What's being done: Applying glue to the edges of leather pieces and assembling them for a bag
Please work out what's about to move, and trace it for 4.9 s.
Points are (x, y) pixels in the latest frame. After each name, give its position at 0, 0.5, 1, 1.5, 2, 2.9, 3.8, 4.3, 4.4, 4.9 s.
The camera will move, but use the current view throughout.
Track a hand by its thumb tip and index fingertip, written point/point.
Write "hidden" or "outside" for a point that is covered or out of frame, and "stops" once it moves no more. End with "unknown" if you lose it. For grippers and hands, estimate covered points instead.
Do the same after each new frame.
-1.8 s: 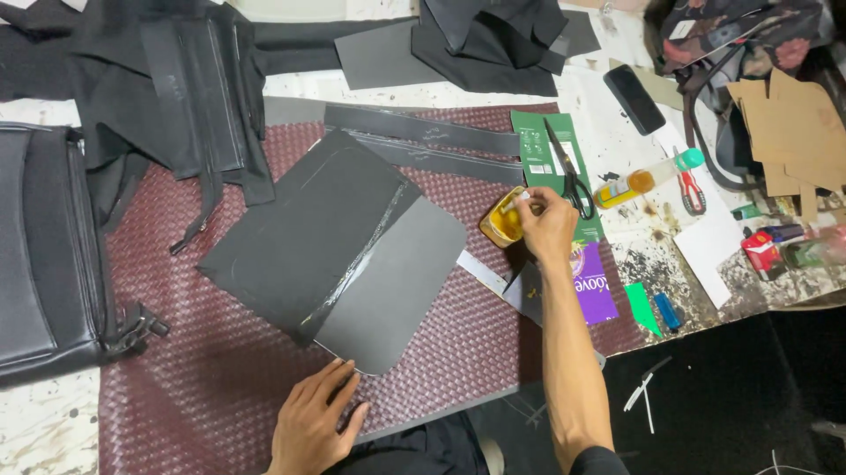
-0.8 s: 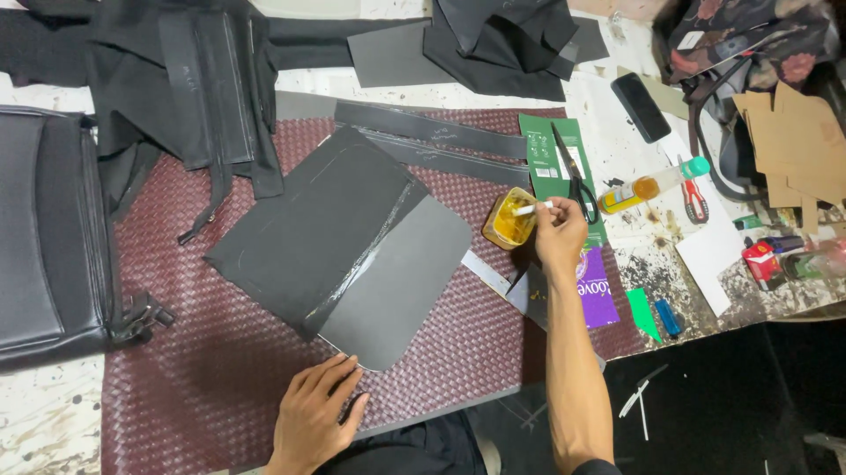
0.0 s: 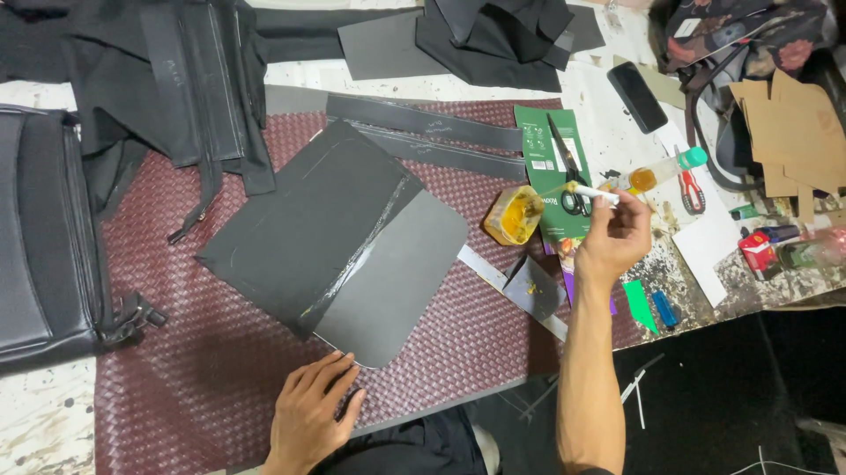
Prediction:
white-handled glue brush: (591, 193) (807, 215) (651, 218) (358, 279) (334, 289) (322, 367) (368, 261) (337, 284) (331, 293) (390, 306)
right hand: (604, 196)/(617, 193) (826, 259)/(830, 247) (680, 224)/(673, 238) (365, 273)/(373, 271) (338, 283)/(347, 284) (328, 358)/(335, 348) (376, 255)/(383, 253) (340, 280)/(348, 277) (333, 288)/(344, 282) (403, 301)/(401, 293)

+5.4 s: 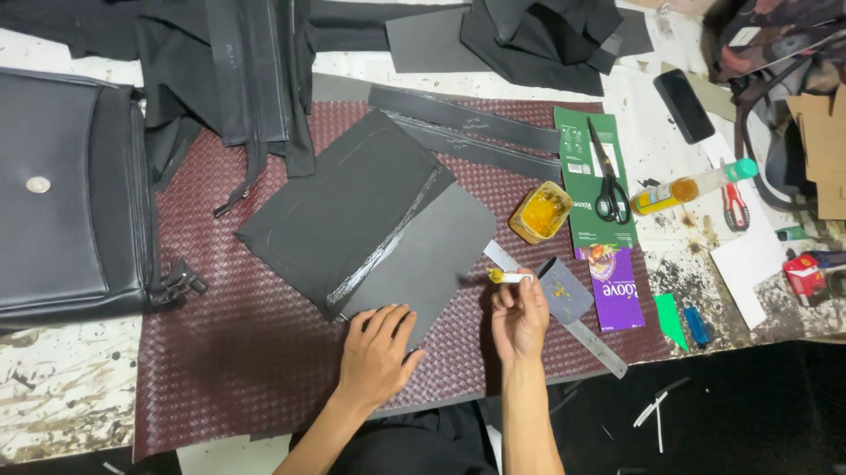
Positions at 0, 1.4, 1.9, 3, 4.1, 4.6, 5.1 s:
white-handled glue brush: (510, 277) (516, 278) (504, 287) (477, 268) (482, 323) (570, 315) (555, 319)
grey leather panel with black lining: (373, 230) (380, 272) (377, 271) stops
left hand: (424, 352)/(413, 316) (452, 346)/(454, 318) (448, 347)/(450, 315) (446, 346)/(448, 314) (443, 348)/(447, 315) (443, 373)/(444, 317) (445, 369)/(442, 315)
right hand: (524, 281)/(521, 273) (525, 271)/(532, 262) (515, 278)/(518, 276) (476, 264)/(485, 262) (481, 320)/(488, 315) (587, 320)/(587, 313) (574, 319)/(572, 316)

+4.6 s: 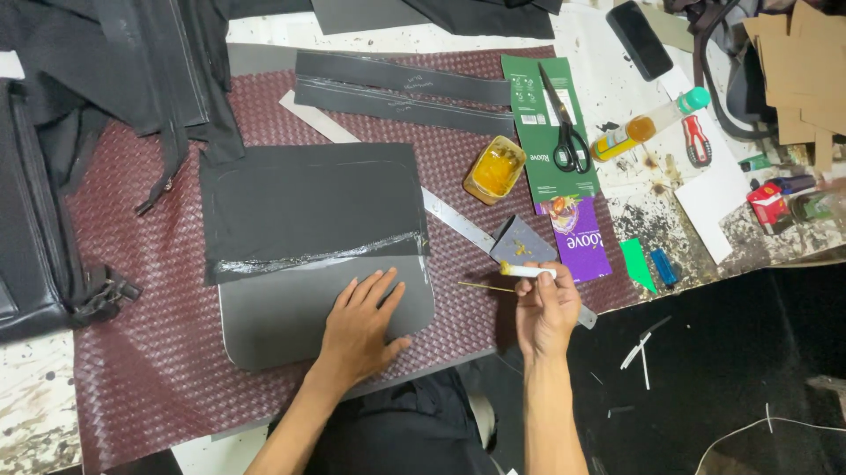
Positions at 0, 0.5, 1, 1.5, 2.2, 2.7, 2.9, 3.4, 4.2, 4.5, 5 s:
white-handled glue brush: (527, 270) (513, 276) (502, 282) (506, 273) (501, 164) (522, 187) (531, 219) (433, 224) (431, 249) (440, 274) (430, 216)
left hand: (407, 344)/(401, 288) (408, 340)/(398, 286) (407, 259)/(408, 244) (407, 240)/(409, 231) (402, 223)/(403, 226) (401, 224)/(406, 227) (403, 222)/(401, 222) (402, 220)/(397, 213) stops
right hand: (543, 273)/(545, 266) (531, 274)/(529, 271) (520, 278)/(519, 276) (521, 270)/(523, 268) (501, 163)/(508, 150) (531, 181)/(537, 175) (544, 199)/(536, 195) (439, 221)/(444, 210) (433, 248)/(437, 236) (437, 273)/(442, 261) (430, 214)/(436, 205)

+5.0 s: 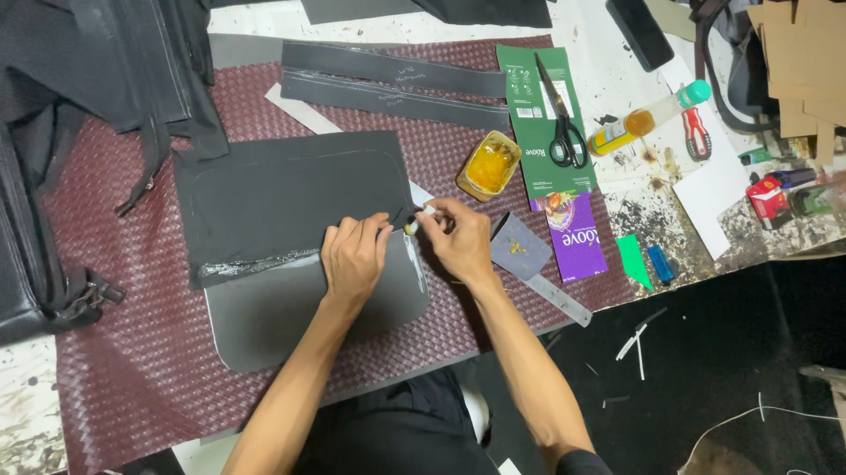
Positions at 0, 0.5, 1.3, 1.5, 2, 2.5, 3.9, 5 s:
white-handled glue brush: (420, 219) (431, 279) (504, 148) (503, 146) (536, 179) (493, 260) (622, 267) (432, 279)
grey leather panel with black lining: (301, 248) (300, 249) (296, 241) (296, 239) (298, 242) (295, 245) (291, 250) (278, 230)
left hand: (391, 225)/(385, 218) (390, 225)/(384, 217) (378, 197)/(376, 195) (376, 196)/(373, 193) (363, 250)/(362, 247) (358, 293)/(360, 280) (355, 298)/(359, 285) (315, 299)/(338, 283)
right hand: (420, 217)/(426, 208) (431, 280)/(436, 269) (503, 150)/(506, 137) (500, 148)/(509, 142) (543, 171)/(552, 172) (508, 257)/(509, 252) (628, 272)/(648, 273) (447, 263)/(437, 273)

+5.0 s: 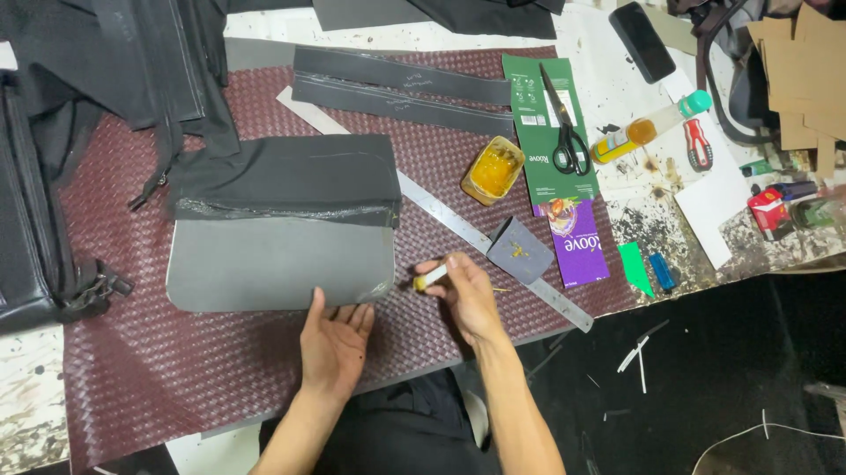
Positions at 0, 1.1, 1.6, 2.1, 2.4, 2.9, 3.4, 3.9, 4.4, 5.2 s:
white-handled glue brush: (432, 274) (409, 256) (421, 282) (407, 287) (435, 318) (525, 159) (509, 161) (526, 165) (497, 169) (599, 270)
grey leather panel with black lining: (284, 223) (287, 223) (287, 223) (290, 224) (291, 223) (288, 222) (290, 221) (288, 237) (281, 240) (281, 240)
left hand: (317, 291)/(340, 277) (335, 294)/(346, 287) (336, 290)/(348, 292) (345, 286)/(353, 299) (347, 286)/(353, 301) (265, 297)/(197, 273) (269, 296)/(175, 268) (233, 308)/(200, 303) (483, 222)/(484, 140) (467, 211)/(469, 140)
right hand: (448, 259)/(438, 269) (409, 248)/(416, 241) (428, 273)/(433, 265) (411, 282)/(418, 275) (443, 296)/(442, 288) (532, 159)/(538, 154) (509, 159)/(512, 157) (527, 163)/(533, 165) (496, 171)/(505, 163) (622, 261)/(606, 249)

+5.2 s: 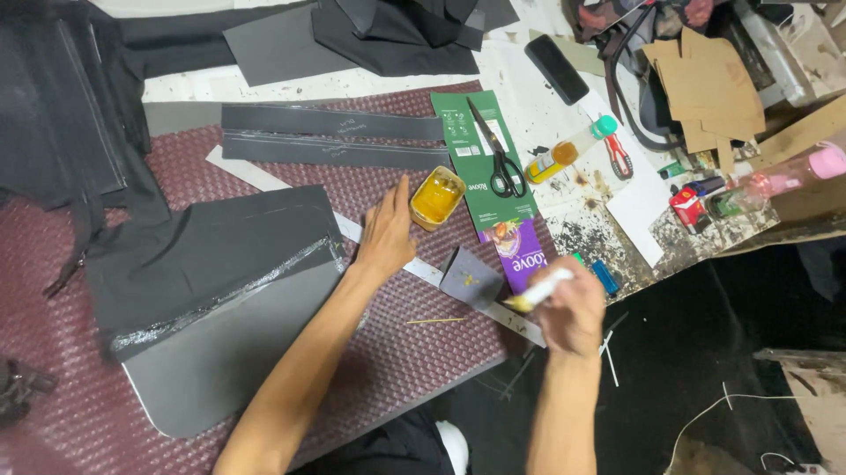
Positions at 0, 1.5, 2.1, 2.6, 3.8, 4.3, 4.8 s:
white-handled glue brush: (539, 290) (406, 306) (384, 334) (406, 304) (466, 199) (434, 195) (450, 178)
grey leather panel with black lining: (222, 303) (260, 303) (259, 303) (259, 302) (240, 311) stops
left hand: (415, 245)/(406, 179) (243, 398)/(233, 373) (240, 397)/(230, 373) (242, 396)/(230, 373) (247, 402)/(232, 381) (253, 401)/(236, 386) (254, 400)/(235, 387)
right hand: (558, 281)/(543, 270) (412, 308)/(410, 307) (387, 337)/(386, 336) (406, 307)/(407, 301) (470, 202)/(467, 195) (431, 198)/(432, 199) (453, 170)/(455, 177)

